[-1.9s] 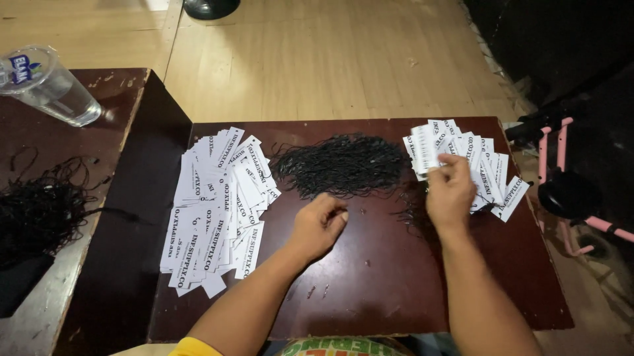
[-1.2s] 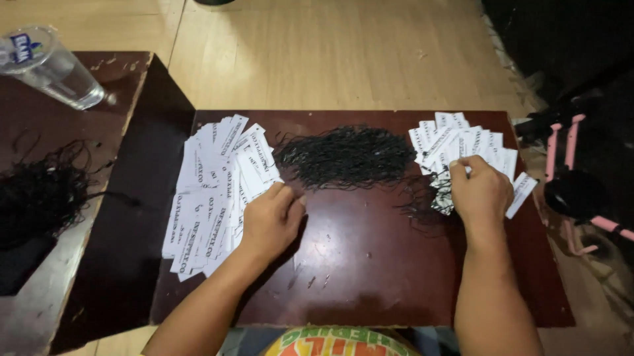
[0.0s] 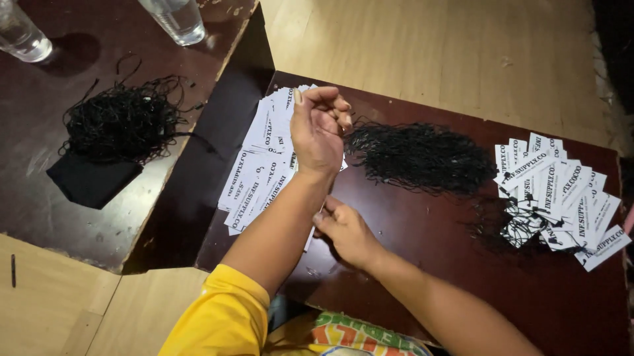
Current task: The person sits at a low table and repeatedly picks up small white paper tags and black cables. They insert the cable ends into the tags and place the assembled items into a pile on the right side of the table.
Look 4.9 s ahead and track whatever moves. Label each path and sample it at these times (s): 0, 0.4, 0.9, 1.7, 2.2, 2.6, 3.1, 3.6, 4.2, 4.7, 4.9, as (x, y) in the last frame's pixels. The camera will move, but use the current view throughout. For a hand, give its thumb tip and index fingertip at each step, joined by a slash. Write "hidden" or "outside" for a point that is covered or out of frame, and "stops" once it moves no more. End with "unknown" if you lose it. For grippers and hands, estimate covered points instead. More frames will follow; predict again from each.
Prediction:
black tag cord: hidden hidden hidden hidden hidden hidden hidden (393, 182) (392, 187) (401, 196) (402, 197)
pile of loose white tags: (269, 160) (269, 160) (269, 160) (282, 157) (284, 167) (282, 162) stops
left hand: (296, 95)/(333, 92) (338, 102)/(347, 107) (352, 122)/(358, 123) (356, 153)/(332, 119) (323, 135)/(308, 113) (313, 189)/(302, 160) (371, 172)/(376, 163) (376, 179)/(378, 176) (372, 181)/(375, 178) (382, 198)/(380, 193) (387, 203)/(381, 197)
right hand: (312, 216)/(304, 208) (330, 202)/(332, 195) (307, 227)/(309, 216) (408, 201)/(405, 198) (407, 198)/(405, 196) (404, 199)/(402, 198) (423, 194)/(423, 190) (410, 198)/(407, 189) (410, 196)/(409, 191) (426, 194)/(420, 190) (423, 194)/(417, 192)

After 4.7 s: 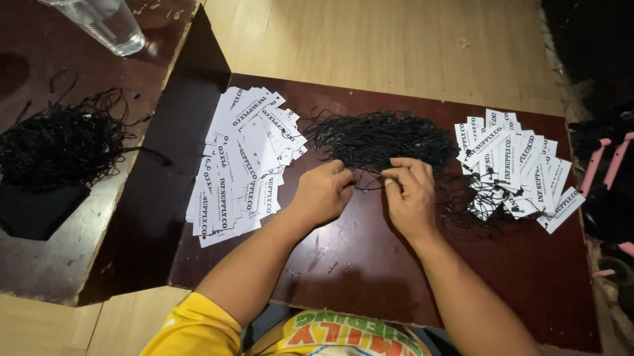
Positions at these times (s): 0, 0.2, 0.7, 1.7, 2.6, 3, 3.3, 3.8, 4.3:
black tag cord: (368, 185) (369, 185) (362, 187) (363, 168) (366, 197) (365, 200) (363, 202) (364, 206) (364, 208)
left hand: (351, 189)/(347, 185) (356, 193)/(349, 189) (363, 192)/(354, 190) (317, 149)/(311, 147) (373, 203)/(370, 202) (363, 185)/(366, 192) (366, 187)/(368, 195) (373, 194)/(373, 202) (291, 145)/(269, 136)
right hand: (391, 179)/(384, 176) (388, 180)/(382, 178) (366, 194)/(364, 183) (406, 170)/(400, 167) (377, 197)/(367, 180) (378, 192)/(374, 178) (371, 194)/(368, 184) (376, 191)/(375, 191) (386, 188)/(392, 185)

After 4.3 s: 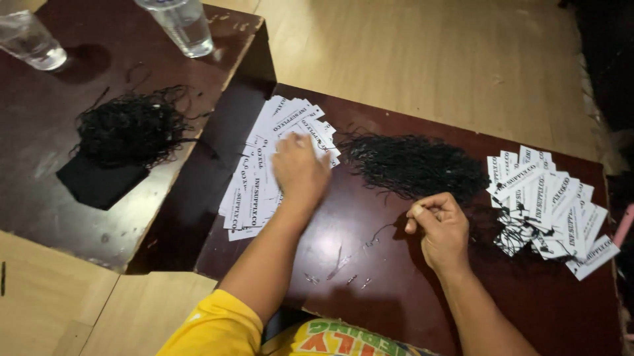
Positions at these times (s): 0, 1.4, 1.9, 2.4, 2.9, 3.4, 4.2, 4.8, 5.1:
white paper tag: hidden hidden hidden (301, 148) (342, 169) (344, 183) (365, 193) (382, 217) (386, 223)
black tag cord: (390, 224) (383, 226) (382, 225) (386, 225) (385, 226) (386, 226) (387, 225) (401, 217) (404, 218)
left hand: (327, 155)/(308, 143) (310, 154)/(288, 146) (296, 149)/(288, 150) (295, 140)/(295, 140) (347, 161)/(341, 158) (346, 156)/(364, 161) (369, 173)/(384, 166) (393, 198)/(401, 191) (399, 205)/(407, 198)
right hand: (415, 208)/(421, 206) (404, 212)/(405, 207) (403, 212)/(404, 207) (403, 211)/(404, 208) (406, 210)/(405, 205) (404, 209)/(400, 204) (408, 210)/(407, 200) (412, 206)/(411, 199) (415, 203)/(413, 203)

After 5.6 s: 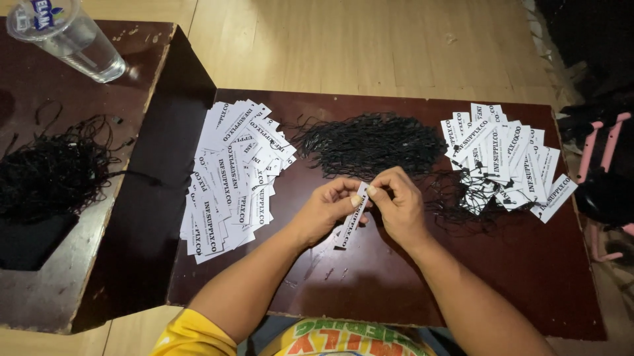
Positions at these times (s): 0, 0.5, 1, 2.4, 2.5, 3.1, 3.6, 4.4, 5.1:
white paper tag: (352, 216) (345, 223) (340, 228) (354, 173) (355, 169) (371, 157) (368, 158) (398, 143) (526, 152)
black tag cord: (368, 205) (359, 206) (357, 206) (361, 204) (349, 186) (360, 189) (360, 194) (401, 184) (508, 190)
left hand: (361, 198)/(367, 185) (357, 193)/(362, 193) (353, 194)/(354, 196) (320, 167)/(319, 173) (313, 163)/(312, 169) (341, 185)/(339, 188) (341, 186)/(338, 192) (360, 210)/(356, 210) (358, 212)/(361, 209)
right hand: (371, 185)/(372, 189) (363, 194)/(365, 198) (360, 199)/(362, 201) (373, 188)/(376, 188) (374, 186)/(378, 186) (387, 176)/(389, 177) (385, 177)/(387, 178) (410, 170)/(409, 162) (523, 165)/(518, 165)

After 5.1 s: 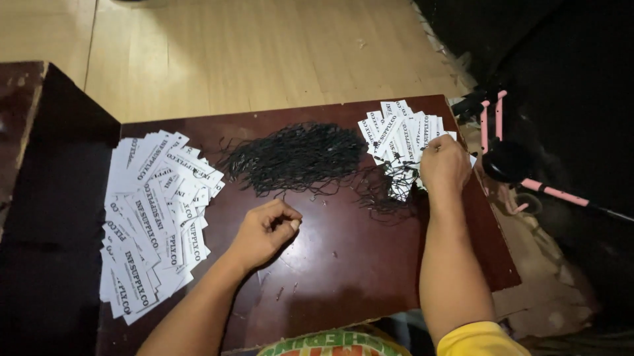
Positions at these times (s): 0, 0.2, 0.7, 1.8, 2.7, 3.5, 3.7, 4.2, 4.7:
white paper tag: (433, 136) (423, 135) (418, 138) stops
black tag cord: hidden hidden hidden (309, 196) (306, 206) (309, 200) (311, 191) (312, 188) (310, 223)
left hand: (297, 223)/(299, 219) (295, 221)/(297, 218) (292, 219)/(295, 215) (294, 219)/(296, 215) (295, 217)/(296, 205) (293, 211)/(294, 210) (283, 205)/(285, 201) (263, 194)/(264, 191) (293, 211)/(290, 210)
right hand: (433, 148)/(430, 149) (433, 144)/(433, 147) (366, 151)/(364, 150) (313, 202)/(320, 200) (317, 197)/(312, 193) (330, 188)/(326, 182) (342, 174)/(342, 167) (361, 162)/(363, 156) (327, 197)/(320, 191)

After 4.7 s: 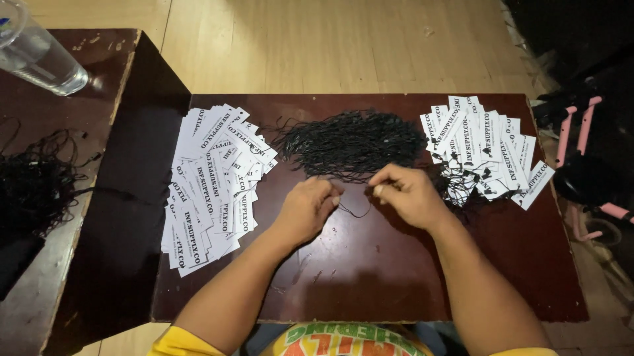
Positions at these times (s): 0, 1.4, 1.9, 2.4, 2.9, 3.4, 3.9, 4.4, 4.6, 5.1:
black tag cord: (357, 214) (343, 209) stops
left hand: (342, 198)/(339, 197) (347, 204)/(354, 187) (346, 205)/(345, 202) (343, 202)/(342, 208) (294, 161)/(287, 157) (250, 158)/(226, 148) (282, 160)/(268, 141) (250, 153)/(239, 138) (239, 155)/(235, 149) (248, 162)/(240, 154)
right hand: (378, 190)/(371, 182) (345, 210)/(348, 210) (350, 200)/(352, 206) stops

